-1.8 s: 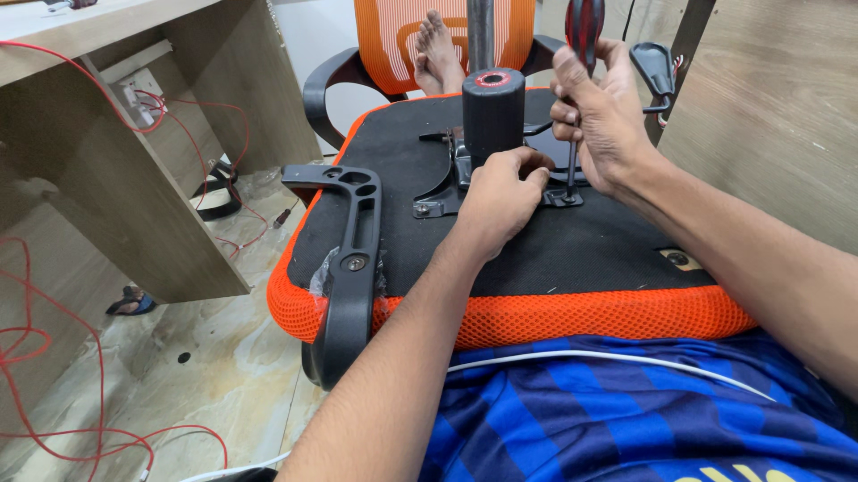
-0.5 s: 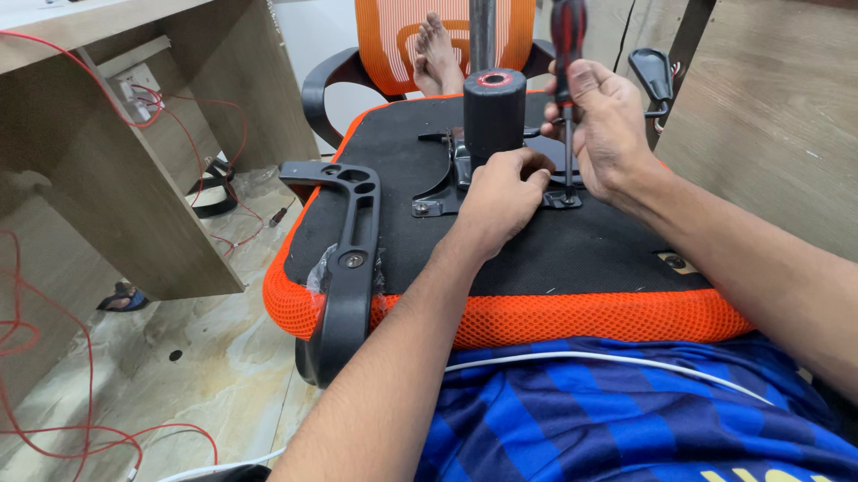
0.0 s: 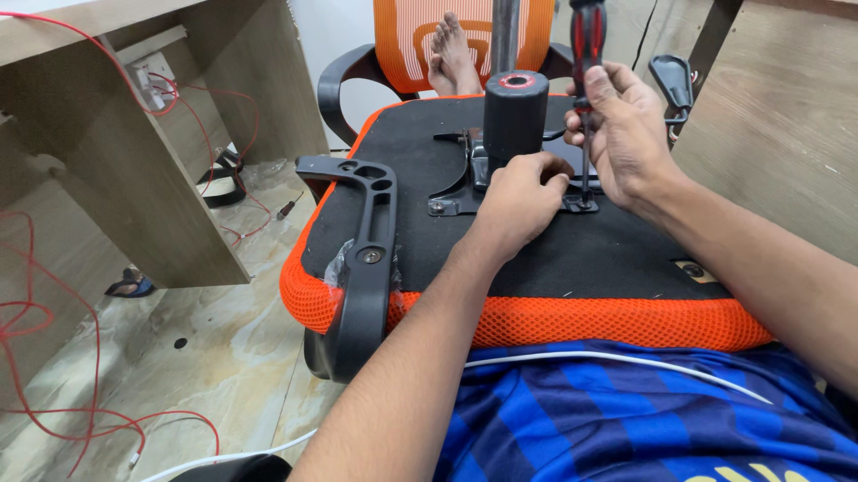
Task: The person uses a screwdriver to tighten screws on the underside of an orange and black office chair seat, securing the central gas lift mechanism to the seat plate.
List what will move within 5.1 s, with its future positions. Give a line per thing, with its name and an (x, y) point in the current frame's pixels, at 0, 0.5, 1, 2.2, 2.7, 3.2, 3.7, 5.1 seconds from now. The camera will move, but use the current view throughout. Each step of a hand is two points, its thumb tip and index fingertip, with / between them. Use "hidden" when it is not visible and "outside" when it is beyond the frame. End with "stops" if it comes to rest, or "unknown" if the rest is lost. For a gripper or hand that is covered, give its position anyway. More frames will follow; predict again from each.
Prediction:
left hand: (563, 176)/(569, 171) (562, 175)/(569, 168) (563, 176)/(568, 170) (564, 180)/(570, 173) (565, 181)/(570, 174) (557, 180)/(562, 186) (543, 197)/(540, 205) (567, 201)/(551, 206)
right hand: (595, 68)/(586, 72) (594, 64)/(588, 62) (591, 72)/(594, 59) (601, 83)/(601, 63) (595, 85)/(592, 62) (595, 77)/(578, 76) (587, 77)/(576, 70) (587, 87)/(597, 74)

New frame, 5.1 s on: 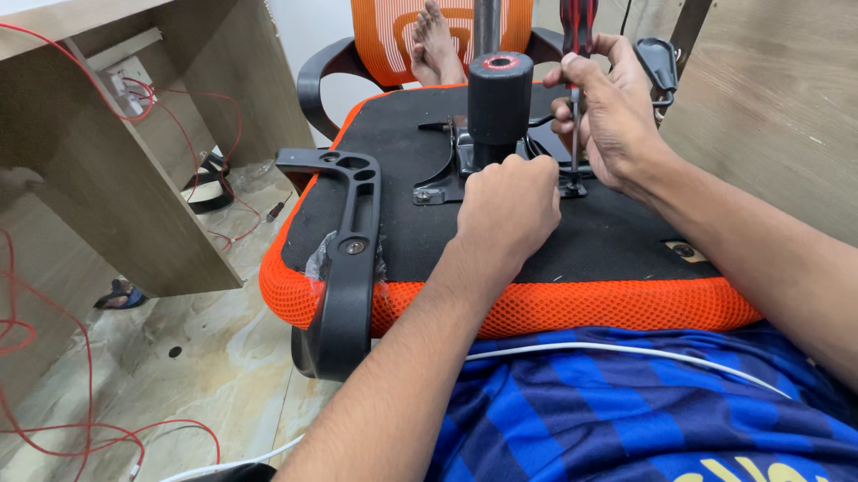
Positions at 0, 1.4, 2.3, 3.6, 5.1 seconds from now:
red and black screwdriver: (576, 75) (562, 75) (573, 66) stops
left hand: (554, 182)/(538, 188) (564, 166)/(557, 161) (566, 164)/(559, 161) (565, 167)/(557, 151) (565, 165)/(558, 151)
right hand: (570, 62)/(580, 49) (579, 50)/(570, 43) (568, 45)/(555, 43) (566, 57)/(573, 32) (573, 48)/(561, 43)

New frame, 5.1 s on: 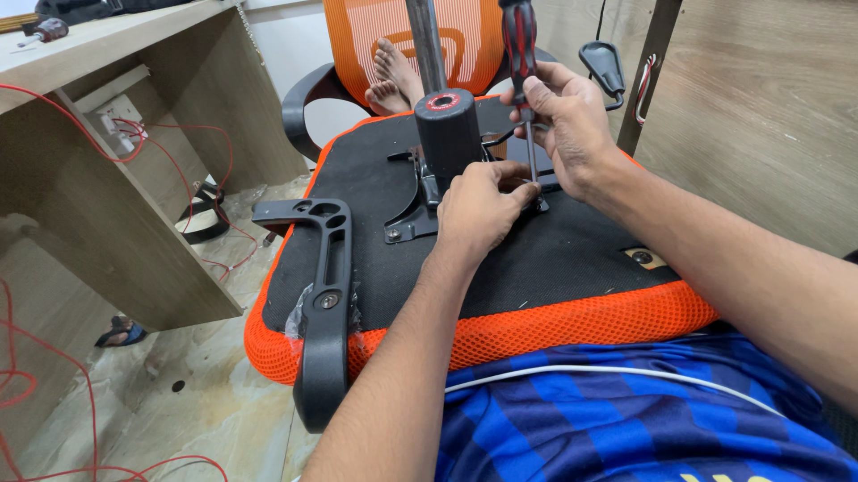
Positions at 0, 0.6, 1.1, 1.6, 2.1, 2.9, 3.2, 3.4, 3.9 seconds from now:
red and black screwdriver: (524, 94) (527, 94) (531, 94) (540, 90) (546, 91) (526, 94) (518, 93) (530, 94) (520, 94)
left hand: (535, 188)/(528, 173) (536, 190)/(527, 183) (539, 195)/(526, 189) (537, 190)/(531, 185) (537, 189)/(533, 178) (542, 190)/(528, 188) (540, 192)/(526, 193) (542, 188)/(531, 181) (538, 181)/(528, 175)
right hand: (527, 79)/(518, 72) (536, 76)/(527, 61) (537, 76)/(534, 57) (544, 72)/(537, 64) (541, 79)/(543, 66) (530, 79)/(529, 58) (516, 88)/(515, 70) (535, 78)/(525, 63) (533, 77)/(520, 60)

